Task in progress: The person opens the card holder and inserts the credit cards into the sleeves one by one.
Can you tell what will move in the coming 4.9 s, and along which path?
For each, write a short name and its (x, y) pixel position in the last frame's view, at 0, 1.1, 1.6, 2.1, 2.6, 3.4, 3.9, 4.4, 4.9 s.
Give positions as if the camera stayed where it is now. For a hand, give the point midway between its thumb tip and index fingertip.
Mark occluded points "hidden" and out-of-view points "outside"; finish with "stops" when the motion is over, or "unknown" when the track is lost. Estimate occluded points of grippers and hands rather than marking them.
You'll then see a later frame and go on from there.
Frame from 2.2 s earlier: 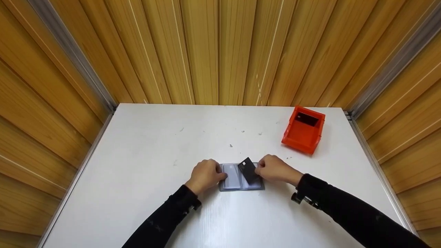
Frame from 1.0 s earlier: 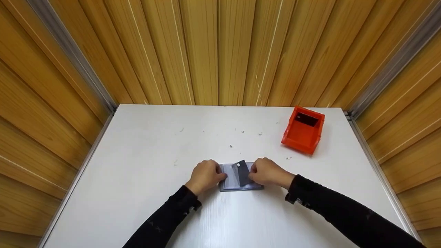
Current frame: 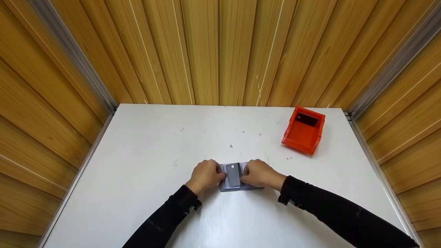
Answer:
black credit card: (234, 175) (232, 175) (232, 175) (232, 175) (232, 175) (243, 174) (230, 173) hidden hidden
gray card holder: (240, 178) (239, 177) (242, 177) (241, 176) (241, 176) (250, 175) (232, 175) (230, 180) (229, 166)
left hand: (227, 178) (227, 178) (223, 173) (216, 176) (217, 178) (218, 169) (215, 168) (208, 164) (208, 165)
right hand: (248, 184) (243, 184) (253, 172) (263, 178) (278, 174) (266, 164) (241, 165) (221, 172) (216, 183)

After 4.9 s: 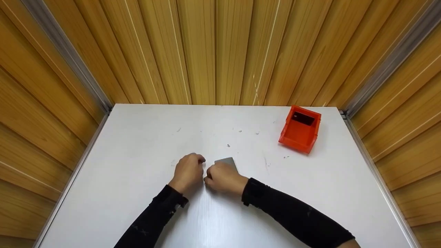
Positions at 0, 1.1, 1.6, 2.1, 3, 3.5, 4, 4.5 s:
gray card holder: (227, 166) (228, 173) (226, 173) (230, 174) (240, 142) (237, 164) (235, 169) (238, 169)
left hand: (205, 165) (208, 163) (208, 164) (208, 164) (208, 164) (209, 165) (216, 166) (230, 174)
right hand: (214, 183) (236, 163) (234, 171) (237, 168) (242, 149) (230, 170) (242, 164) (255, 170)

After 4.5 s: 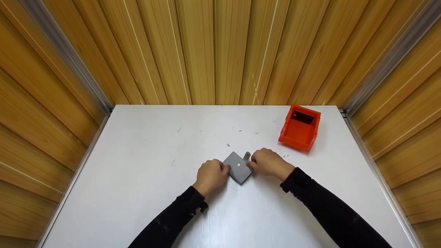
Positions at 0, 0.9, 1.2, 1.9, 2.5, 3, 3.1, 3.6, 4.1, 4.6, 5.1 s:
gray card holder: (238, 168) (234, 168) (232, 169) (233, 168) (232, 168) (232, 169) (232, 169) (229, 168) stops
right hand: (254, 169) (250, 175) (247, 179) (256, 173) (255, 170) (246, 171) (245, 171) (239, 172) stops

